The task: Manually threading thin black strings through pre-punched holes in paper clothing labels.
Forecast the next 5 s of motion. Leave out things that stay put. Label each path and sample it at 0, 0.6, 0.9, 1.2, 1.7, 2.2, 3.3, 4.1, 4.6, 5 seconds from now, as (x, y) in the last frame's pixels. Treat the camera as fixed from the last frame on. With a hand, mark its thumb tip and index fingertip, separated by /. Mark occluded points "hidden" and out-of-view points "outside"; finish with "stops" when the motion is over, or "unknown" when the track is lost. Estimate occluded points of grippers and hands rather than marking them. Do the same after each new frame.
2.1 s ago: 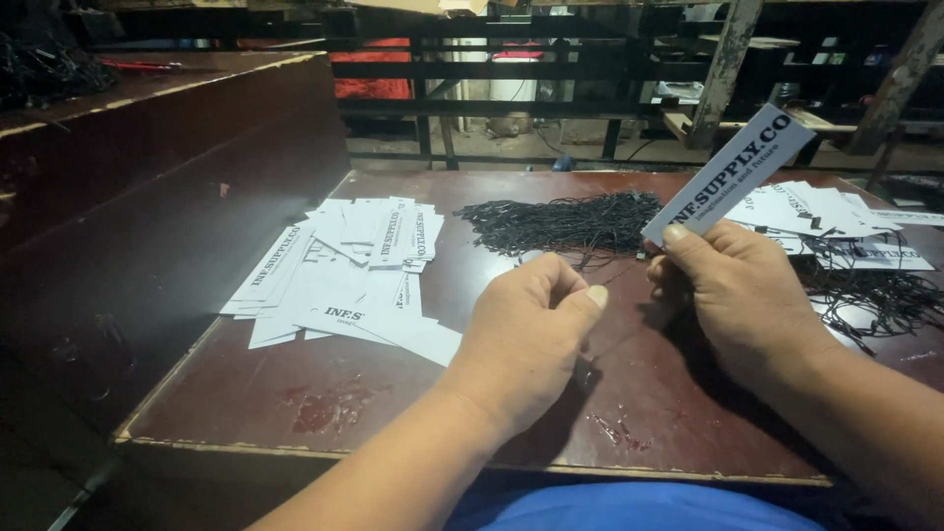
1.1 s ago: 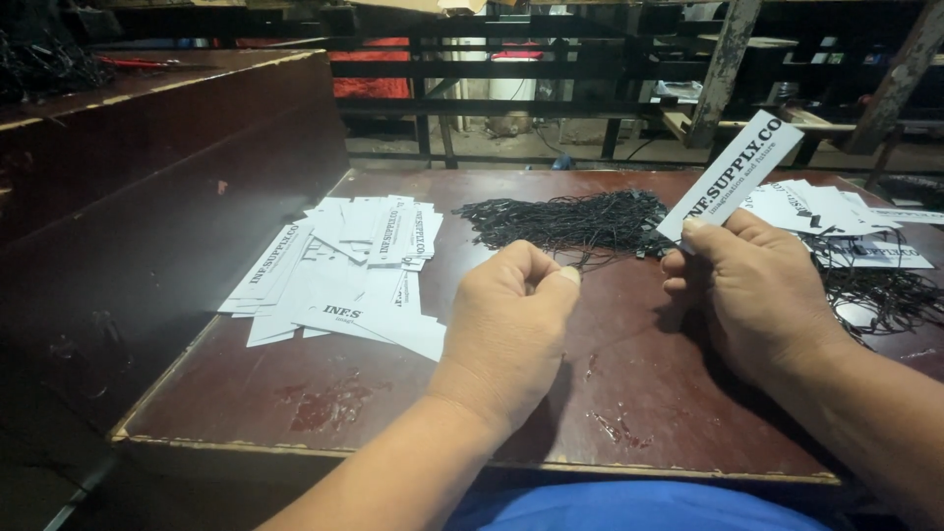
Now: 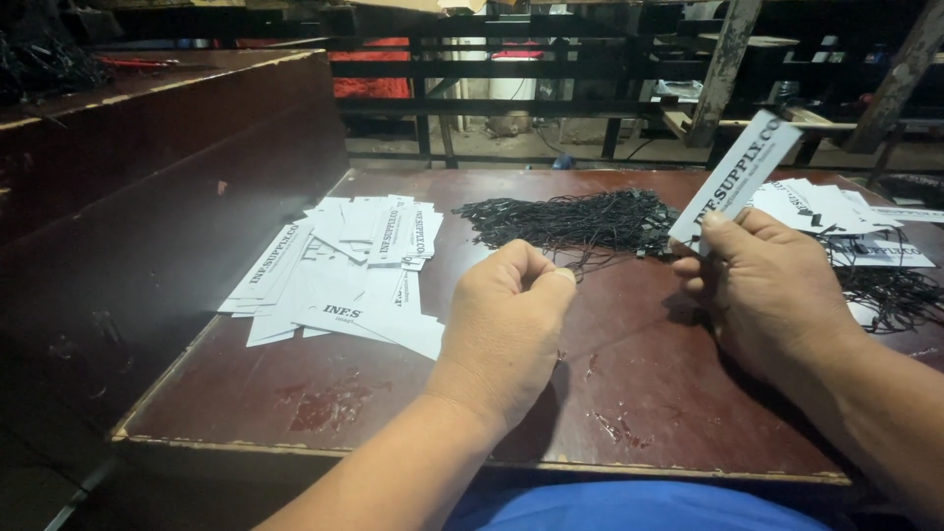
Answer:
white printed clothing label: (735, 183) (749, 179) (775, 176) (745, 182) (831, 159) (879, 184) (802, 197) stops
left hand: (560, 280)/(551, 306) (571, 286)/(555, 315) (566, 281)/(550, 310) (571, 282)/(556, 313) (582, 294)/(574, 328) stops
right hand: (702, 214)/(698, 223) (720, 228)/(729, 206) (727, 238)/(765, 229) (746, 220)/(771, 204) (851, 193)/(871, 169) (897, 227)/(889, 217) (811, 233)/(812, 207) (814, 236)/(812, 211) (824, 194)/(828, 184) (734, 218)/(721, 200)

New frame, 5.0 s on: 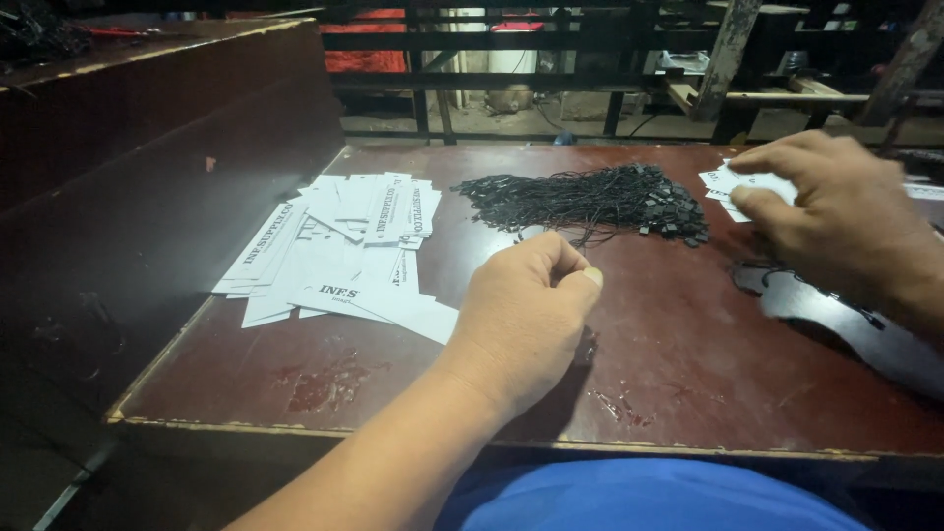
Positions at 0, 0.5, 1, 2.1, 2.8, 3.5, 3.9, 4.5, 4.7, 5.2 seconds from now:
left hand: (585, 275)/(582, 302) (582, 269)/(580, 297) (585, 272)/(585, 301) (582, 274)/(580, 302) (584, 272)/(582, 301) (586, 274)/(581, 303) (586, 274)/(584, 303) (584, 271)/(579, 303) (584, 274)/(583, 300) (609, 266)/(604, 263)
right hand: (744, 191)/(730, 173) (664, 249)/(659, 230) (647, 250)/(645, 220) (704, 241)/(703, 242) (704, 245)/(687, 258) (700, 248)/(691, 251) (699, 248)/(691, 255) (711, 253)/(685, 251) (714, 256)/(684, 254) (720, 258)/(690, 252)

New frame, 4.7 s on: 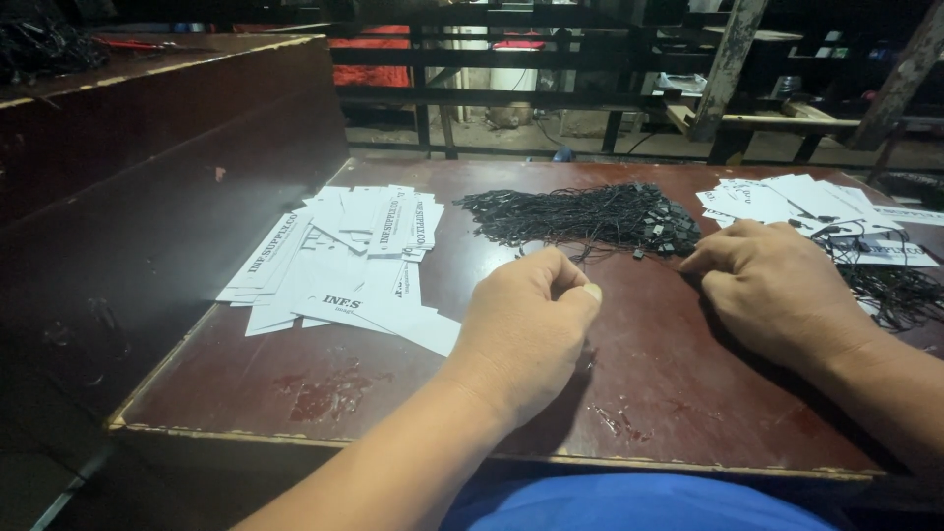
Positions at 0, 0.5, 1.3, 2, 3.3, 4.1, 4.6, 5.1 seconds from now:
left hand: (585, 291)/(583, 316) (609, 284)/(603, 280) (685, 333)/(650, 297) (679, 307)/(637, 253) stops
right hand: (710, 275)/(681, 273) (717, 278)/(687, 271) (711, 287)/(687, 281) (706, 283)/(684, 277) (700, 282)/(698, 287) (693, 287)/(689, 283) (691, 284)/(677, 280) (683, 286)/(671, 281)

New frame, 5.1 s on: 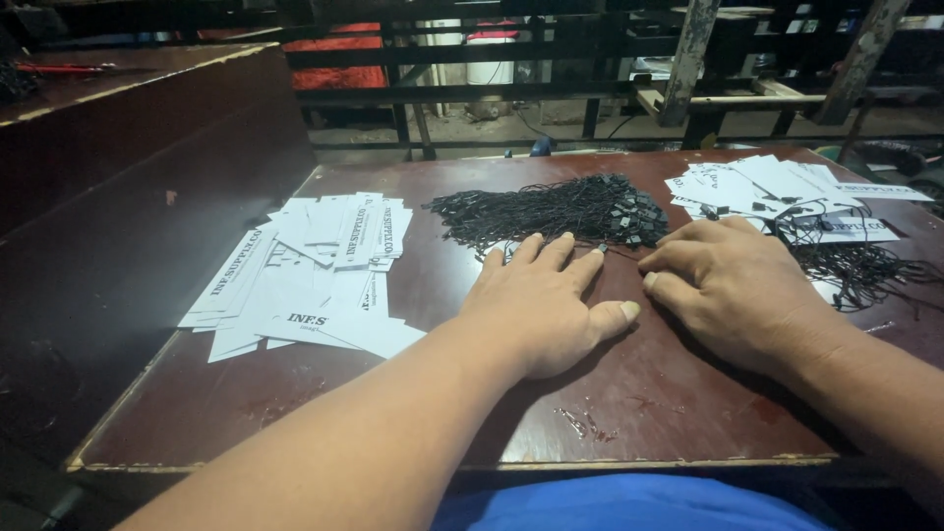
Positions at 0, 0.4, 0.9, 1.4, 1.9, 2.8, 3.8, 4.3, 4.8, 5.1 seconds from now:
thin black string: (627, 257) (626, 256) (626, 258) (622, 257) (621, 259) (618, 256) (637, 269) (613, 279) (608, 288) (612, 273)
left hand: (637, 303)/(600, 251) (636, 301)/(600, 250) (635, 302)/(598, 251) (637, 302)/(599, 250) (636, 302)/(599, 251) (637, 301)/(598, 250) (621, 313)/(628, 276) (612, 281)/(599, 270) (603, 291)/(599, 295) (607, 273)/(600, 283)
right hand: (649, 277)/(639, 272) (649, 275)/(646, 270) (651, 271)/(640, 268) (637, 278)/(635, 267) (636, 279)/(634, 274) (633, 288)/(625, 273) (651, 276)/(659, 270) (637, 302)/(617, 293) (635, 312)/(607, 307) (618, 295)/(621, 272)

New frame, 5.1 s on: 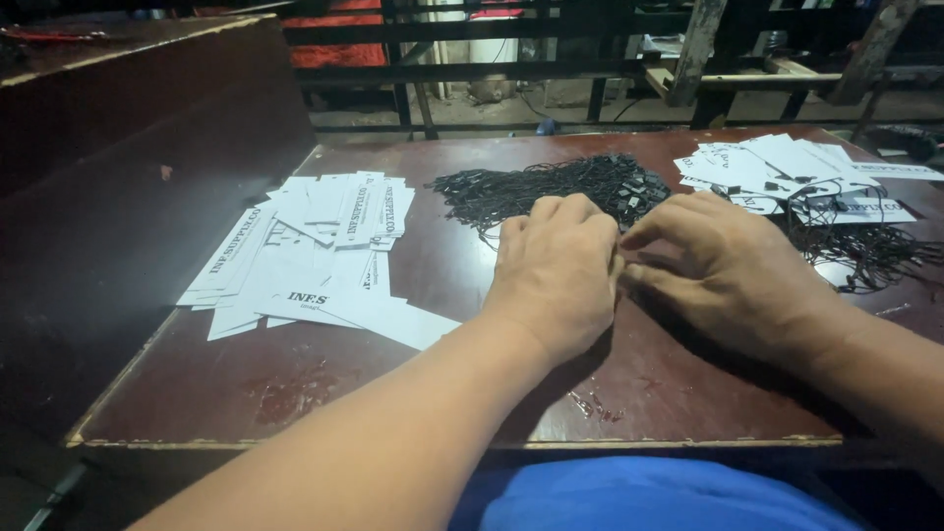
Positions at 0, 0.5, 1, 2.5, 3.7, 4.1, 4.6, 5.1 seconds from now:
thin black string: (618, 255) (590, 256) (581, 262) (583, 251) stops
white printed clothing label: hidden hidden hidden (361, 194) (349, 187) (340, 202) (341, 206) (343, 214)
left hand: (614, 255)/(606, 265) (575, 233)/(570, 251) (562, 238)/(556, 263) (386, 235)/(384, 228) (360, 232)/(355, 235) (369, 233)/(337, 231) (337, 232)/(312, 228) (313, 220)/(313, 234)
right hand: (624, 278)/(627, 254) (596, 264)/(586, 254) (583, 272)/(595, 274) (590, 248)/(583, 259) stops

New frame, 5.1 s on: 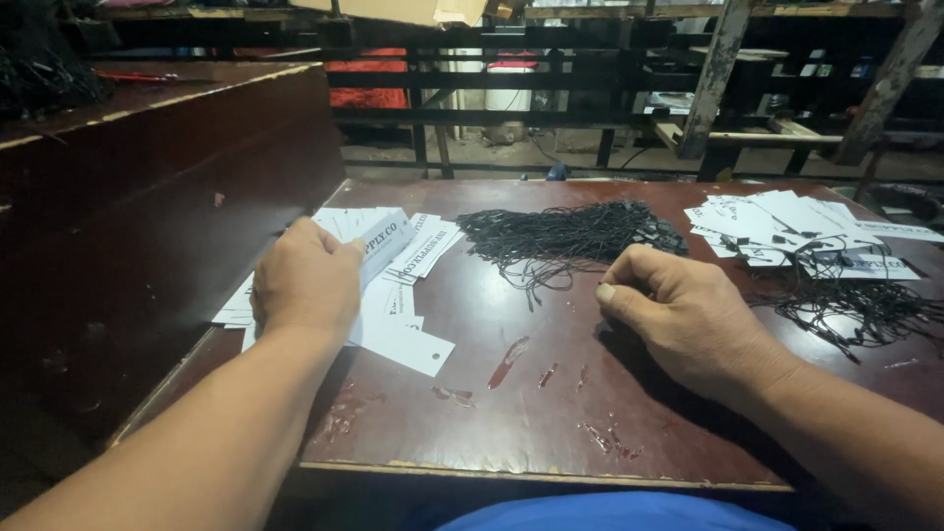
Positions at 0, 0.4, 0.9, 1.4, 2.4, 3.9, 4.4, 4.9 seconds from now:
white printed clothing label: (373, 245) (368, 231) (372, 231) (417, 226) (495, 276) (631, 419) (599, 365) (611, 321)
left hand: (345, 249)/(344, 263) (338, 229)/(337, 259) (345, 230)/(343, 245) (380, 257)/(418, 235) (462, 269)/(470, 307) (596, 314)/(606, 300) (534, 305)/(550, 282) (582, 289)/(567, 244)
right hand: (607, 285)/(598, 299) (605, 285)/(599, 298) (610, 282)/(603, 297) (603, 286)/(602, 303) (606, 283)/(603, 301) (607, 323)/(597, 313) (600, 308)/(610, 315) (611, 286)/(615, 309)

